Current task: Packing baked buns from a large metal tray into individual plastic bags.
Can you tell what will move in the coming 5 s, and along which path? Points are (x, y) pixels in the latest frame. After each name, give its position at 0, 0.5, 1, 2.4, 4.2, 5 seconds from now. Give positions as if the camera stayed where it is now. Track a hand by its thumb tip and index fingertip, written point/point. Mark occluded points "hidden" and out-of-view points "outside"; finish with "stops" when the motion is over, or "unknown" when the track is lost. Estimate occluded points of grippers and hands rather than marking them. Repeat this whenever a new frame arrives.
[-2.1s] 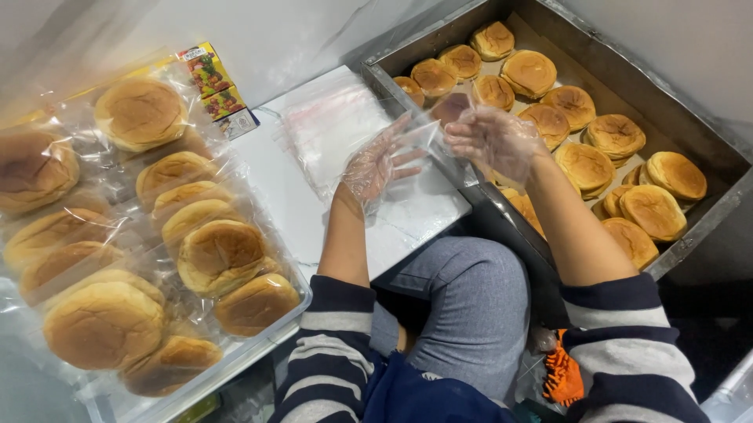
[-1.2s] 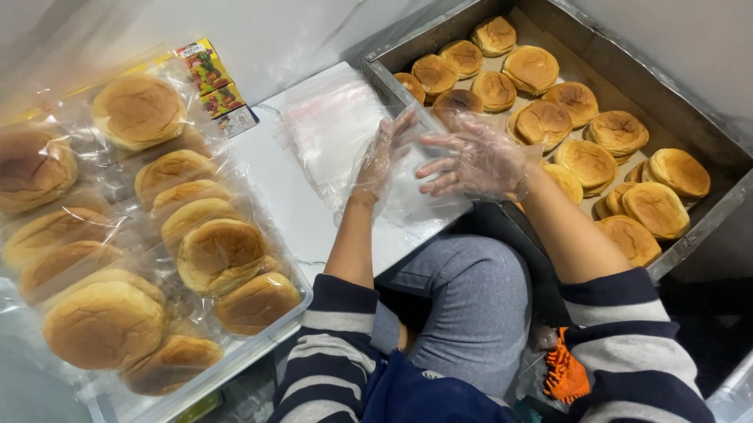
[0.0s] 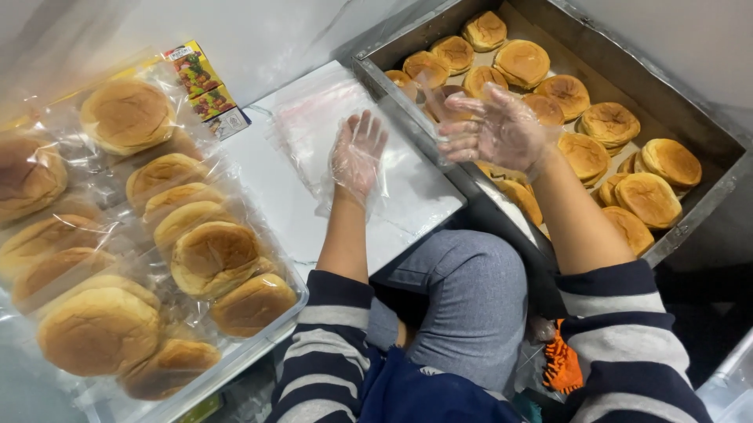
right hand: (491, 85)/(447, 102) (506, 151)/(503, 147) (496, 185)/(500, 177) (505, 191)/(503, 174) (537, 88)/(533, 89) (476, 140)/(496, 135)

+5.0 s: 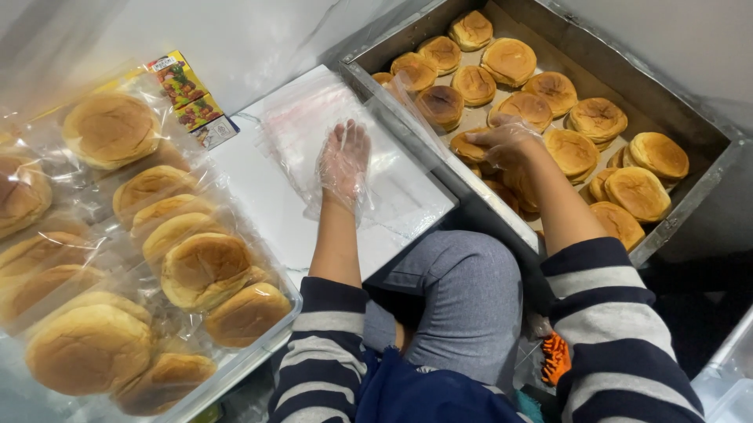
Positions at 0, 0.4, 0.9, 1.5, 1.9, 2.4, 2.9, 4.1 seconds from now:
clear plastic bag: (375, 147) (377, 145) (382, 151) (399, 153) (411, 153) (411, 152) (382, 137) (396, 142)
golden baked bun: (474, 146) (477, 145) (471, 104) (435, 124) (417, 143) (408, 148) (375, 140) (391, 154)
left hand: (327, 134)/(339, 125) (328, 131)/(341, 124) (334, 130)/(347, 126) (348, 123)/(376, 118) (363, 128)/(389, 120) (359, 132)/(390, 129) (347, 126)/(359, 124) (363, 125)/(360, 126)
right hand: (463, 138)/(483, 132) (476, 135)/(489, 129) (487, 98)/(489, 89) (452, 120)/(460, 110) (437, 139)/(438, 124) (438, 143)/(435, 124) (449, 122)/(446, 110) (447, 120)/(446, 116)

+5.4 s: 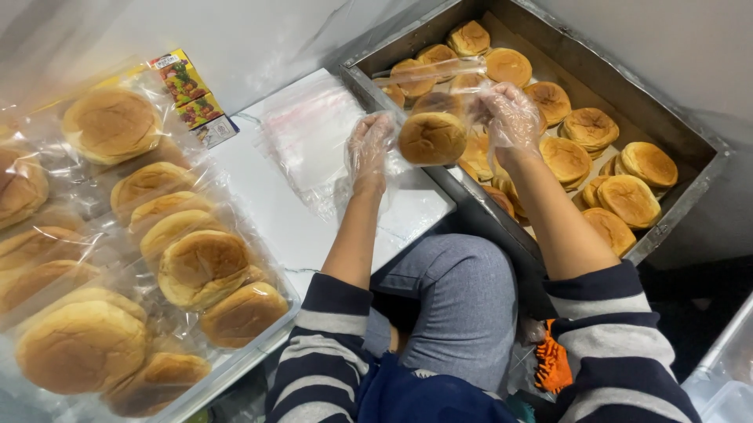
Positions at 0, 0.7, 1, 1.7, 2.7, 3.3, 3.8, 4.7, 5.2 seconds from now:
clear plastic bag: (432, 121) (432, 107) (433, 116) (435, 122) (442, 141) (418, 133) (428, 137) (412, 161) (73, 254)
golden baked bun: (432, 137) (432, 123) (433, 123) (434, 126) (443, 145) (417, 133) (426, 138) (410, 165) (75, 255)
left hand: (389, 118)/(387, 119) (395, 96)/(395, 104) (393, 99)/(392, 110) (393, 101)/(397, 105) (426, 137)/(418, 135) (386, 133)/(393, 131) (399, 134)/(404, 132) (393, 181)/(388, 175) (18, 334)/(31, 302)
right hand: (485, 95)/(493, 97) (481, 106)/(483, 83) (482, 107)/(481, 97) (481, 101)/(483, 106) (475, 95)/(473, 106) (556, 79)/(494, 84) (490, 91)/(456, 104) (464, 100)/(450, 110) (469, 109)/(454, 119)

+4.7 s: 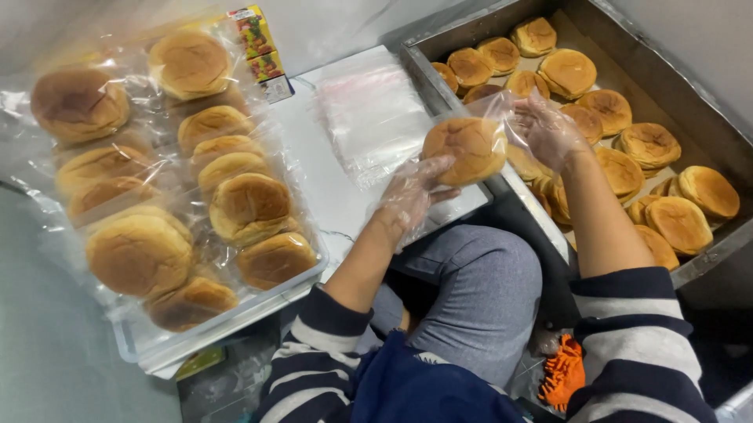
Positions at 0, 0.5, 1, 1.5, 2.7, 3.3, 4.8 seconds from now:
clear plastic bag: (467, 147) (184, 165) (63, 129) (80, 124) (99, 139) stops
golden baked bun: (465, 150) (185, 167) (65, 128) (85, 123) (101, 138) stops
left hand: (447, 160)/(442, 156) (126, 228)/(138, 205) (41, 146)/(41, 132) (62, 140)/(59, 118) (5, 159)/outside (391, 219)/(389, 190) (366, 113)/(320, 103)
right hand: (530, 93)/(514, 102) (533, 103)/(516, 113) (524, 105)/(509, 116) (513, 114)/(503, 120) (508, 112)/(498, 119) (515, 107)/(505, 114) (504, 115)/(497, 118)

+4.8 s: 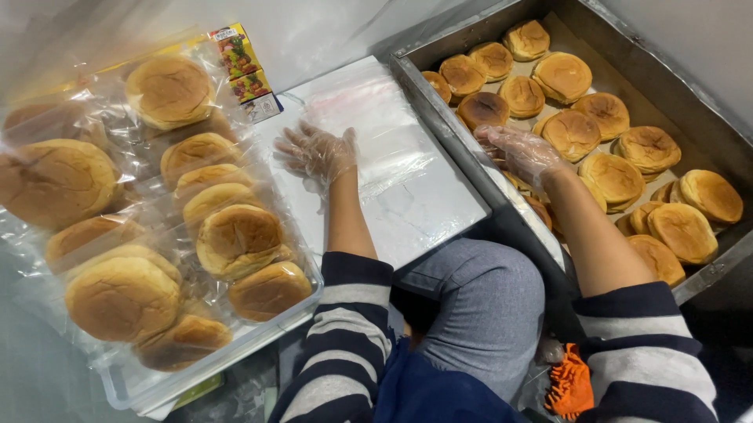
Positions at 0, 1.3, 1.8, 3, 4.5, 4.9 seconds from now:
clear plastic bag: (367, 129) (367, 129) (367, 129) (428, 118) (478, 133) (474, 135)
left hand: (348, 131)/(300, 122) (323, 129)/(308, 124) (347, 128)/(311, 128) (367, 103)/(373, 106) (430, 125)/(442, 110) (431, 124)/(446, 112)
right hand: (490, 132)/(484, 134) (493, 135)/(486, 136) (490, 136)/(485, 136) (523, 107)/(508, 109) (519, 130)/(536, 124) (526, 127)/(533, 123)

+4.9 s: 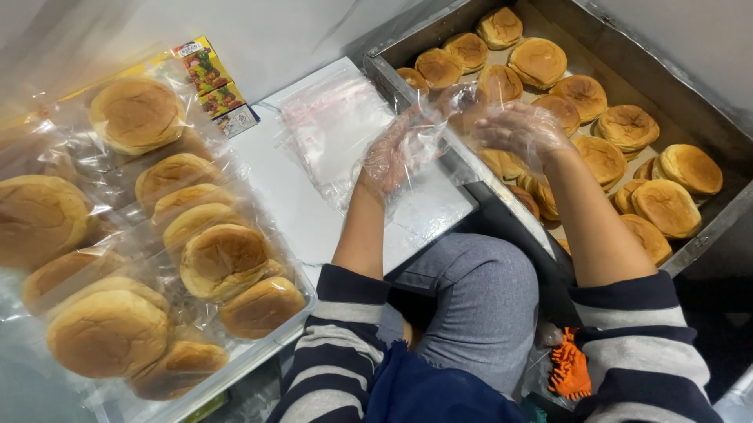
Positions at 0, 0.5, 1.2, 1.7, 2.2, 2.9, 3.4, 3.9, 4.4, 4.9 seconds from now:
clear plastic bag: (447, 127) (450, 124) (454, 138) (454, 145) (450, 160) (443, 168) (419, 154) (417, 155) stops
left hand: (403, 119)/(417, 105) (395, 113)/(418, 102) (403, 115)/(422, 107) (406, 114)/(427, 106) (416, 118)/(434, 107) (401, 116)/(417, 120) (372, 119)/(384, 120) stops
right hand: (497, 115)/(504, 110) (528, 82)/(473, 99) (493, 112)/(453, 110) (498, 102)/(450, 108) (487, 111)/(439, 122) (478, 118)/(434, 141) (492, 101)/(453, 118) (570, 64)/(559, 75) (561, 72)/(562, 71) (538, 70)/(573, 47)

